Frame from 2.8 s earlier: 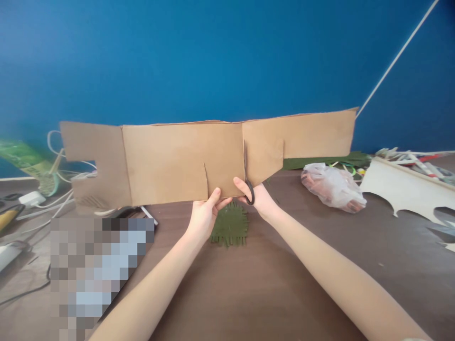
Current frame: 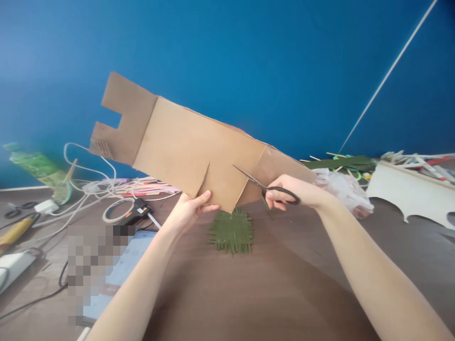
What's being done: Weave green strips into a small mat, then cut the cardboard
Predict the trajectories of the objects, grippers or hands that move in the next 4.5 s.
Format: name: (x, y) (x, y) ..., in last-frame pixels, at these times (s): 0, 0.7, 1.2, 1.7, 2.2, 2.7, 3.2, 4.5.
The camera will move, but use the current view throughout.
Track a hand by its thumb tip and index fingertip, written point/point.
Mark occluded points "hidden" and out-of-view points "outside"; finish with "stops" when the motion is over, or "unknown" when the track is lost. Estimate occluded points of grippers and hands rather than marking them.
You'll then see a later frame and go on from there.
black-handled scissors: (267, 189) (261, 190) (255, 193) (256, 193) (253, 192) (254, 192) (259, 194) (257, 197)
left hand: (212, 193)/(211, 178) (196, 181)/(204, 179) (218, 191)/(211, 175) (224, 196)/(216, 177) (223, 194)/(215, 175) (223, 194)/(215, 175) (227, 197)/(223, 181) (227, 197)/(222, 183)
right hand: (261, 196)/(273, 209) (254, 200)/(270, 207) (247, 205)/(263, 212) (249, 206)/(260, 210) (246, 207)/(263, 206) (245, 208)/(264, 206) (246, 208)/(269, 203) (242, 207)/(250, 205)

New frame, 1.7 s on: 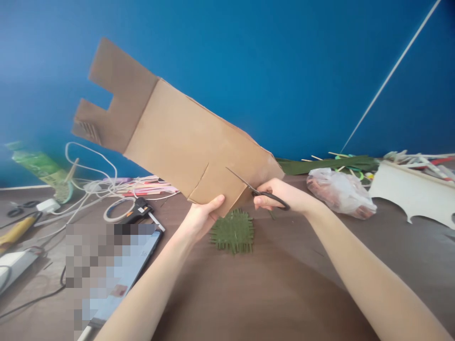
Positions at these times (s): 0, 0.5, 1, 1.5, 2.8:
left hand: (225, 195)/(217, 176) (224, 193)/(216, 174) (224, 193)/(216, 174) (228, 196)/(224, 180) (228, 196)/(223, 182)
right hand: (250, 205)/(261, 210) (247, 206)/(265, 205) (246, 207)/(266, 206) (248, 207)/(271, 202) (243, 206)/(251, 204)

